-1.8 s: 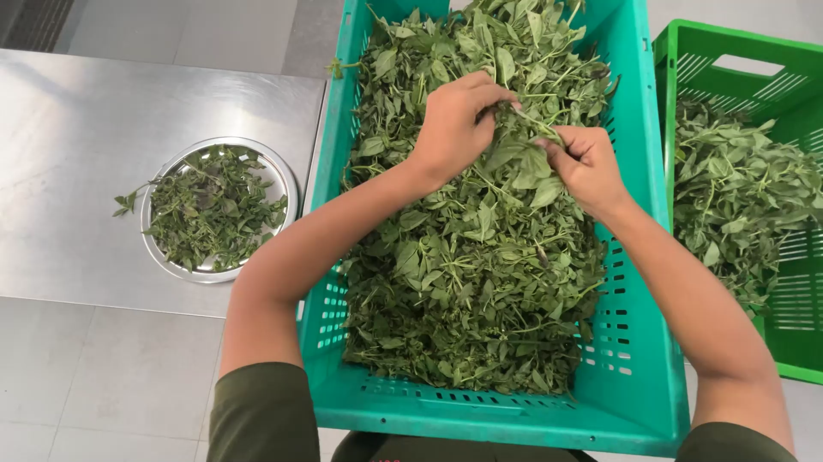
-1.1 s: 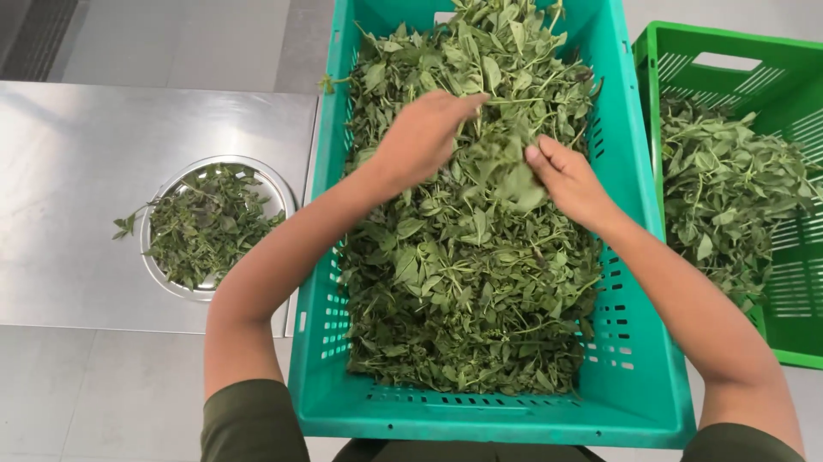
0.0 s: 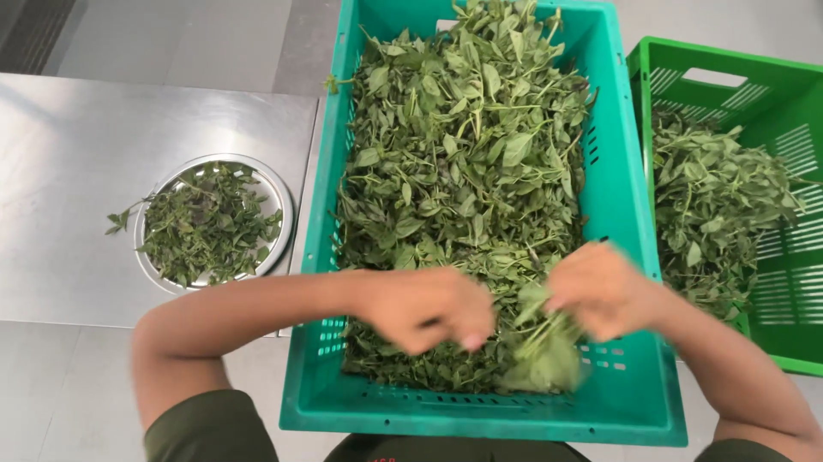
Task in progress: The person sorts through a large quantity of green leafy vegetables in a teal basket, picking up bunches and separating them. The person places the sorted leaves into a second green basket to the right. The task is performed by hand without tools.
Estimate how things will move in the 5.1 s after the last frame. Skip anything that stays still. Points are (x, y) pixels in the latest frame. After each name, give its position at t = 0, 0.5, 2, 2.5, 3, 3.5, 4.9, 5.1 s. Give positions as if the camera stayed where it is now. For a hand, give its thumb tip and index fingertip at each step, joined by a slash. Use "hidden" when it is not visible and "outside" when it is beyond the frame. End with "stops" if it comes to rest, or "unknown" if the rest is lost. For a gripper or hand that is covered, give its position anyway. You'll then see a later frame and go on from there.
leafy green sprig: (545, 344) (572, 168) hidden hidden hidden hidden hidden hidden
broad-leaved sprig with pale stem: hidden hidden (513, 133) (606, 102) (521, 159) (760, 98) (730, 164) (730, 164)
short leafy sprig: hidden hidden hidden hidden hidden hidden (551, 100) (571, 120)
left hand: (448, 336)/(464, 345) (475, 220)/(497, 205) (458, 204)/(446, 196) (494, 172)/(492, 147) (490, 160)/(496, 139) (480, 160)/(480, 146) (470, 128)/(468, 125) (450, 112)/(449, 106)
right hand: (579, 271)/(570, 277) (593, 159)/(586, 186) (530, 139)/(521, 127) (619, 122)/(607, 109) (531, 162)/(513, 164) (758, 132)/(800, 92) (552, 123)/(545, 98) (565, 130)/(560, 114)

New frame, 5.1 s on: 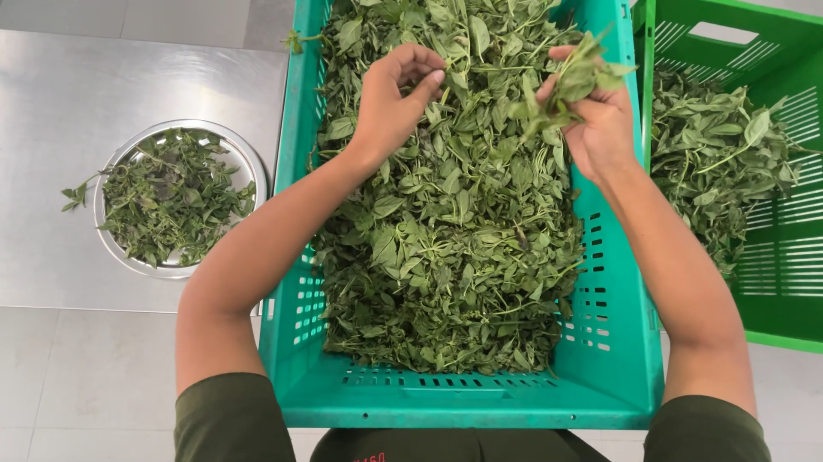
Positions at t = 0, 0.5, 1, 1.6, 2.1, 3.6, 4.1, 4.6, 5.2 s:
short leafy sprig: (572, 83) (729, 21) hidden hidden hidden hidden hidden hidden hidden
small leaf cluster: hidden hidden hidden (497, 136) (685, 43) hidden hidden hidden hidden
large bunch of leafy greens: hidden hidden hidden hidden hidden outside outside outside (529, 28)
left hand: (440, 75)/(439, 69) (463, 99)/(464, 93) (493, 135)/(498, 120) (433, 140)/(437, 135) (454, 99)/(461, 89) (494, 142)/(498, 131) (452, 123)/(445, 116) (454, 87)/(445, 82) outside
right hand: (565, 95)/(561, 76) (728, 56)/(776, 32) (657, 76)/(637, 59) (508, 131)/(501, 129) (710, 32)/(706, 21) (727, 100)/(736, 87) (489, 29)/outside (456, 18)/outside (533, 52)/outside

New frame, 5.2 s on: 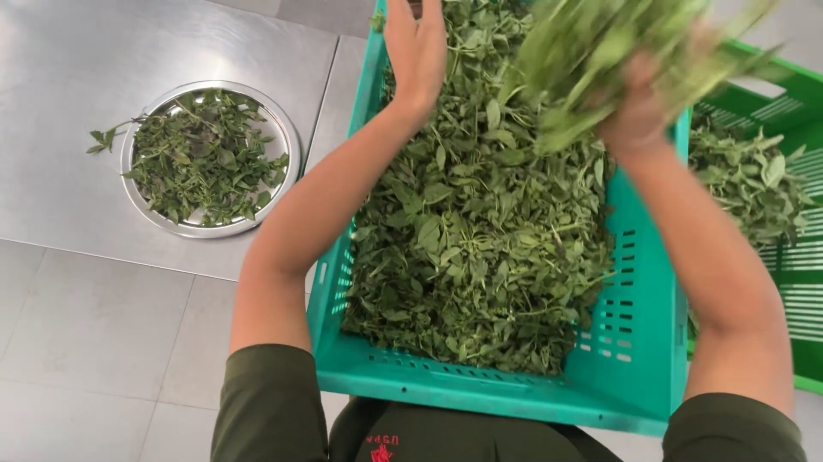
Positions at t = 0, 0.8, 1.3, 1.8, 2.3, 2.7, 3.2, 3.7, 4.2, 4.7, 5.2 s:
large bunch of leafy greens: (617, 58) (592, 113) (592, 113) hidden hidden hidden hidden hidden hidden hidden hidden
large branching leafy stalk: hidden hidden hidden (594, 157) (616, 65) (558, 71) (599, 90) (572, 111) (570, 136) (610, 151) (602, 159)
left hand: outside (529, 104)/(523, 97) (506, 123)/(501, 106) (500, 215)/(498, 206) (550, 121)/(533, 132) (554, 129)/(549, 117) (526, 116)/(525, 106) (535, 89)/(536, 80) (533, 147)/(541, 131) (558, 161)/(554, 136) (590, 199)/(595, 148)
right hand: (597, 79)/(642, 35) (510, 216)/(520, 164) (592, 178)/(603, 172) (598, 185)/(611, 198) (591, 148)/(598, 149) (539, 173)/(563, 167) (601, 132)/(585, 126) (581, 173)/(577, 160) (590, 185)/(594, 150) (575, 175)/(574, 156) (584, 178)/(585, 163)

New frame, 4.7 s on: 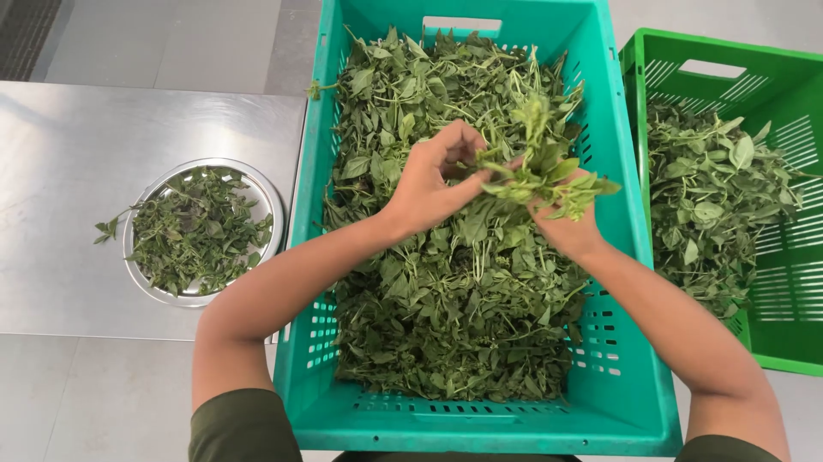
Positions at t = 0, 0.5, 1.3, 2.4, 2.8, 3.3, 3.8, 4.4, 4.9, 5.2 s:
large branching leafy stalk: (540, 160) (535, 169) (531, 166) (582, 273) (524, 216) (527, 256) (555, 189) (518, 161) (519, 106) (551, 97)
left hand: (488, 179)/(480, 156) (510, 212)/(497, 165) (453, 335)/(473, 320) (430, 337)/(411, 329) (459, 268)/(499, 283) (490, 230)/(495, 223) (454, 287)/(477, 308) (508, 209)/(506, 207) (487, 145)/(485, 139) (486, 149)/(499, 168)
right hand: (519, 187)/(513, 169) (522, 189)/(519, 175) (539, 161)/(521, 167) (536, 263)/(524, 252) (525, 181)/(502, 202) (509, 227)/(520, 232) (587, 137)/(553, 136) (562, 140)/(541, 116) (519, 172)/(511, 155) (545, 158)/(533, 150)

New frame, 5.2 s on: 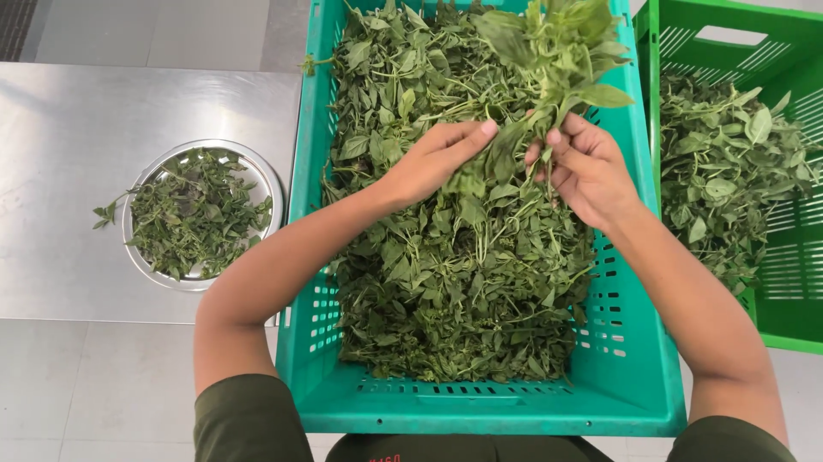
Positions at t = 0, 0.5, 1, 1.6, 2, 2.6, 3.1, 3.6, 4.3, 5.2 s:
large branching leafy stalk: (559, 71) (593, 112) (604, 119) (578, 105) (580, 102) (566, 105) (583, 99) (763, 121) (779, 133) (779, 133)
slender leafy sprig: hidden hidden hidden hidden hidden hidden hidden (458, 105) (525, 80) (490, 102)
left hand: (490, 129)/(505, 148) (495, 169)/(510, 174) (510, 188)/(491, 193) (509, 257)/(498, 251) (508, 192)/(489, 193) (504, 224)/(510, 211) (501, 222)/(495, 207) (440, 118)/(433, 107) (467, 117)/(469, 113) (468, 120)/(469, 108)
right hand: (553, 137)/(540, 129) (539, 157)/(530, 147) (514, 167)/(511, 172) (525, 186)/(511, 131) (554, 130)/(521, 127) (535, 149)/(521, 156) (545, 141)/(533, 157) (684, 166)/(754, 128) (551, 81)/(514, 97) (497, 144)/(502, 136)

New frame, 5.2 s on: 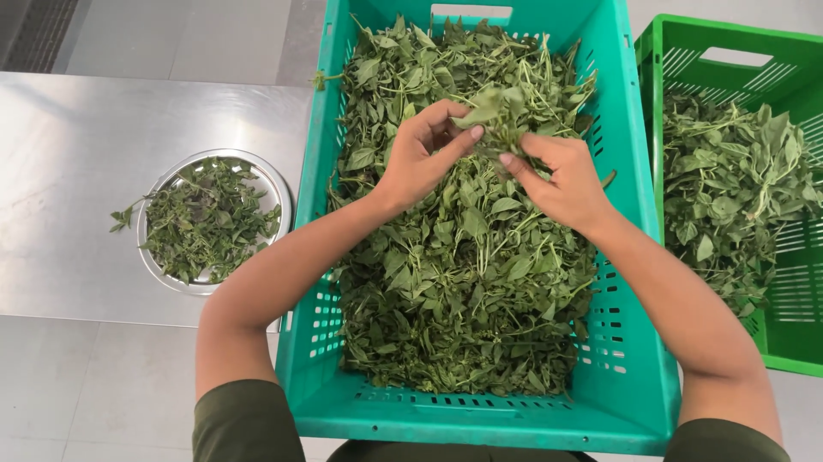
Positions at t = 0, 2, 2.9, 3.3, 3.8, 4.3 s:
slender leafy sprig: (499, 118) (751, 188) stops
bushy green sprig: hidden (505, 212) (511, 110) (519, 120) (499, 161) (510, 248)
left hand: (478, 135)/(478, 124) (481, 236)/(479, 231) (480, 135)/(467, 103) (489, 155)/(482, 145) (488, 150)/(479, 138) (494, 218)/(487, 213)
right hand: (504, 158)/(510, 151) (693, 125)/(771, 82) (519, 161)/(510, 142) (515, 154)/(503, 146) (513, 150)/(512, 155) (502, 209)/(505, 215)

